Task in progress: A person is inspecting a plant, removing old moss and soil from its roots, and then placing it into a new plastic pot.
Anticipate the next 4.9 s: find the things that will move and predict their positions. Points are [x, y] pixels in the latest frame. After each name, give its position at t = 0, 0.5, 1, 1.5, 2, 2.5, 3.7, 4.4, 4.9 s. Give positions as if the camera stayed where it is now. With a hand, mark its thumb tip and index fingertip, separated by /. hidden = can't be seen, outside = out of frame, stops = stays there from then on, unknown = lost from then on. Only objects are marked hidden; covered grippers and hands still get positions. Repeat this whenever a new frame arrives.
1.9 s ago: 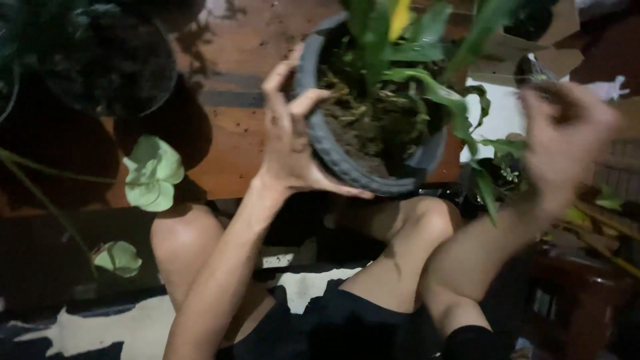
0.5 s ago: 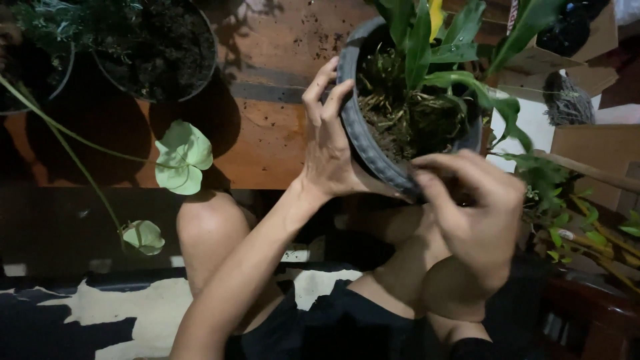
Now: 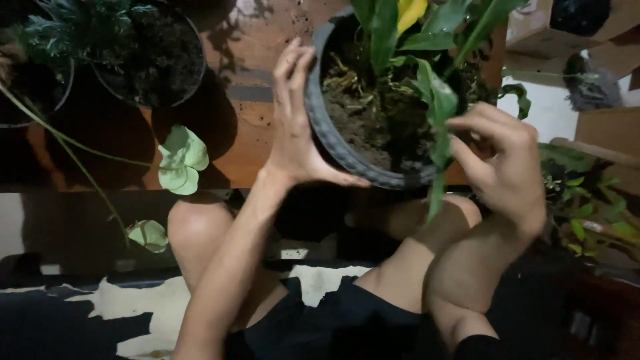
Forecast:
gray plastic pot with leafy plant: [388, 98] [391, 96] [397, 89] [404, 88] [391, 83] [360, 73] [328, 90] [352, 84] [373, 51]
left hand: [375, 179]/[312, 57] [357, 174]/[309, 54] [372, 169]/[324, 47] [379, 169]/[335, 46] [367, 162]/[314, 42] [267, 116]/[262, 63] [292, 138]/[248, 115] [367, 142]/[277, 86] [383, 105]/[296, 40]
right hand: [439, 133]/[435, 130] [403, 142]/[410, 142] [433, 140]/[457, 100] [388, 111]/[406, 115] [423, 147]/[437, 136] [489, 111]/[497, 106] [380, 165]/[371, 143] [403, 157]/[411, 130] [426, 42]/[440, 31]

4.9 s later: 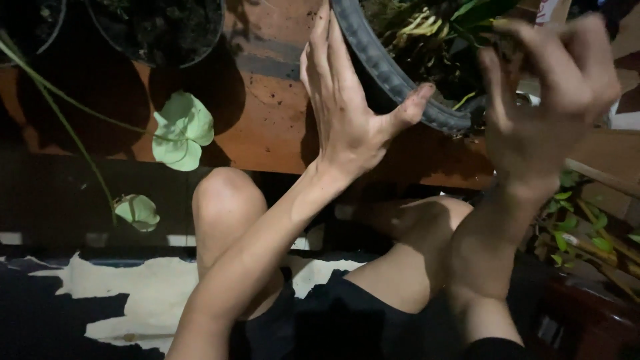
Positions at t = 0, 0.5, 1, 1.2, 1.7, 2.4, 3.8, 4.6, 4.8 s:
gray plastic pot with leafy plant: [425, 35] [421, 31] [425, 39] [424, 45] [426, 46] [417, 39] [404, 44] [418, 40] [417, 37]
left hand: [425, 97]/[339, 11] [425, 97]/[334, 12] [420, 100]/[334, 18] [416, 105]/[336, 20] [415, 104]/[339, 15] [404, 91]/[327, 12] [384, 89]/[318, 13] [392, 92]/[328, 12] [394, 89]/[327, 9]
right hand: [481, 34]/[501, 23] outside [448, 9]/[469, 13] [452, 20]/[470, 21] [458, 28]/[463, 35] [433, 10]/[447, 8] [575, 72]/[569, 71] [435, 19]/[435, 11] [431, 13]/[435, 4]

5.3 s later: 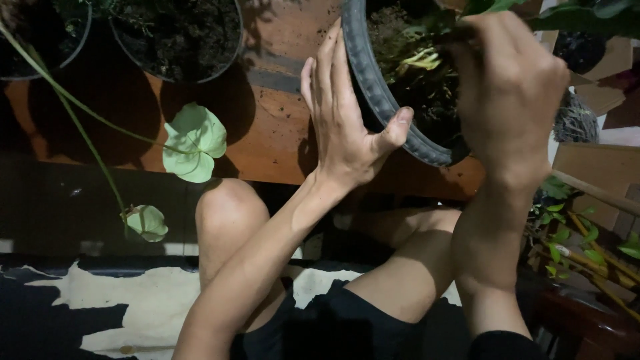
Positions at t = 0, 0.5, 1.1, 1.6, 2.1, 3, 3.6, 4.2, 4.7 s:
gray plastic pot with leafy plant: [432, 66] [430, 66] [431, 71] [419, 69] [420, 72] [416, 67] [415, 83] [428, 85] [425, 86]
left hand: [408, 114]/[344, 35] [405, 111]/[343, 35] [407, 113]/[345, 33] [394, 113]/[337, 35] [394, 113]/[336, 39] [386, 105]/[332, 34] [346, 95]/[310, 22] [384, 112]/[329, 30] [380, 112]/[325, 35]
right hand: [456, 28]/[463, 32] [437, 61]/[450, 46] [450, 45]/[462, 45] [555, 77]/[556, 79] [472, 75]/[479, 63] [548, 71]/[554, 70] [519, 102]/[517, 90] [446, 69]/[447, 76] [446, 69]/[446, 71]

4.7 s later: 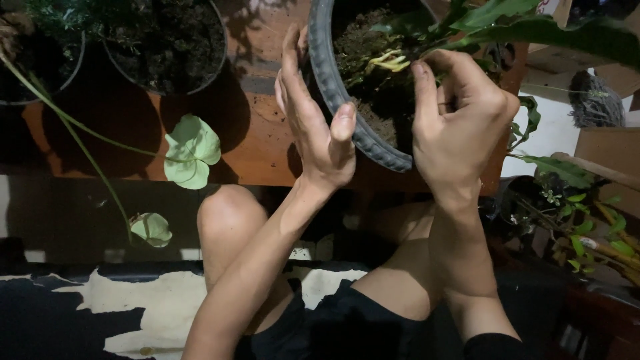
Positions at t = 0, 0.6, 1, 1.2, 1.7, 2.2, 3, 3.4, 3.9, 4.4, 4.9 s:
gray plastic pot with leafy plant: [394, 78] [393, 73] [398, 72] [398, 72] [375, 62] [377, 68] [375, 48] [366, 53] [353, 66] [380, 49] [378, 66]
left hand: [349, 107]/[292, 35] [342, 101]/[288, 31] [355, 107]/[304, 33] [352, 109]/[304, 32] [302, 88]/[269, 15] [298, 78]/[272, 12] [279, 64]/[283, 5] [271, 68]/[292, 16] [259, 79]/[245, 24] [286, 44]/[296, 37] [334, 117]/[287, 92]
right hand: [418, 59]/[419, 61] [418, 63]/[430, 54] [419, 59]/[418, 63] [417, 61]/[420, 56] [564, 123]/[588, 150] [567, 91]/[559, 109] [464, 63]/[452, 79] [454, 65]/[459, 104] [459, 72]/[467, 79] [506, 93]/[486, 88] [437, 133]/[436, 129]

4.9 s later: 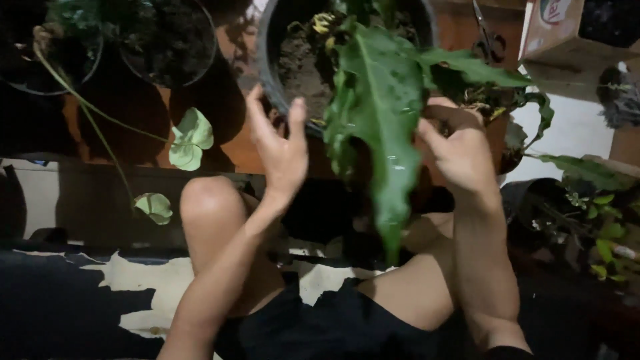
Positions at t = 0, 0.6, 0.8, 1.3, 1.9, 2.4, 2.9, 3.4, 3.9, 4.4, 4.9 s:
gray plastic pot with leafy plant: [348, 55] [349, 33] [362, 39] [356, 44] [349, 41] [354, 46] [341, 51] [355, 53] [349, 46] [348, 41] [341, 46]
left hand: [302, 100]/[265, 81] [265, 36]/[245, 9] [281, 47]/[282, 22] [277, 48]/[276, 19] [280, 51]/[278, 18] [280, 52]/[268, 16] [270, 54]/[242, 27] [276, 57]/[255, 27] [276, 56]/[263, 22] [281, 53]/[275, 17] [271, 53]/[252, 19]
right hand: [415, 120]/[415, 117] [397, 108]/[400, 100] [400, 112]/[403, 112] [407, 81]/[419, 86] [450, 108]/[444, 101] [470, 118]/[467, 125] [511, 77]/[524, 91] [400, 95]/[423, 113] [411, 101]/[443, 72] [424, 109]/[420, 111] [479, 114]/[489, 109]

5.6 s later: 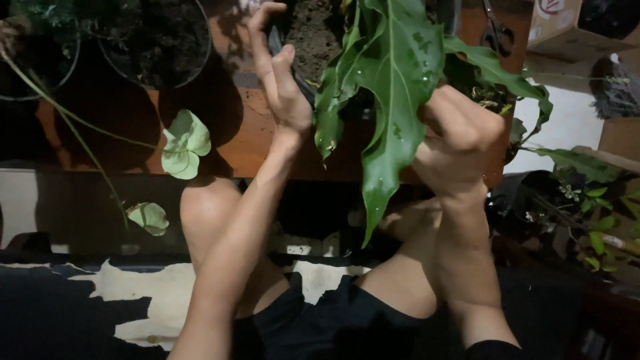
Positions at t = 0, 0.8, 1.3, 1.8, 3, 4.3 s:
gray plastic pot with leafy plant: [362, 38] [367, 32] [367, 32] [368, 35] [383, 72] [377, 69]
left hand: [287, 52]/[283, 15] [326, 140]/[297, 109] [388, 133]/[344, 112] [333, 115]/[348, 118] [300, 98]/[293, 89] [315, 89]/[303, 94]
right hand: [421, 100]/[429, 140] [539, 92]/[527, 116] [509, 47]/[499, 53] [454, 74]/[457, 51] [453, 120]/[452, 122] [418, 110]/[413, 107]

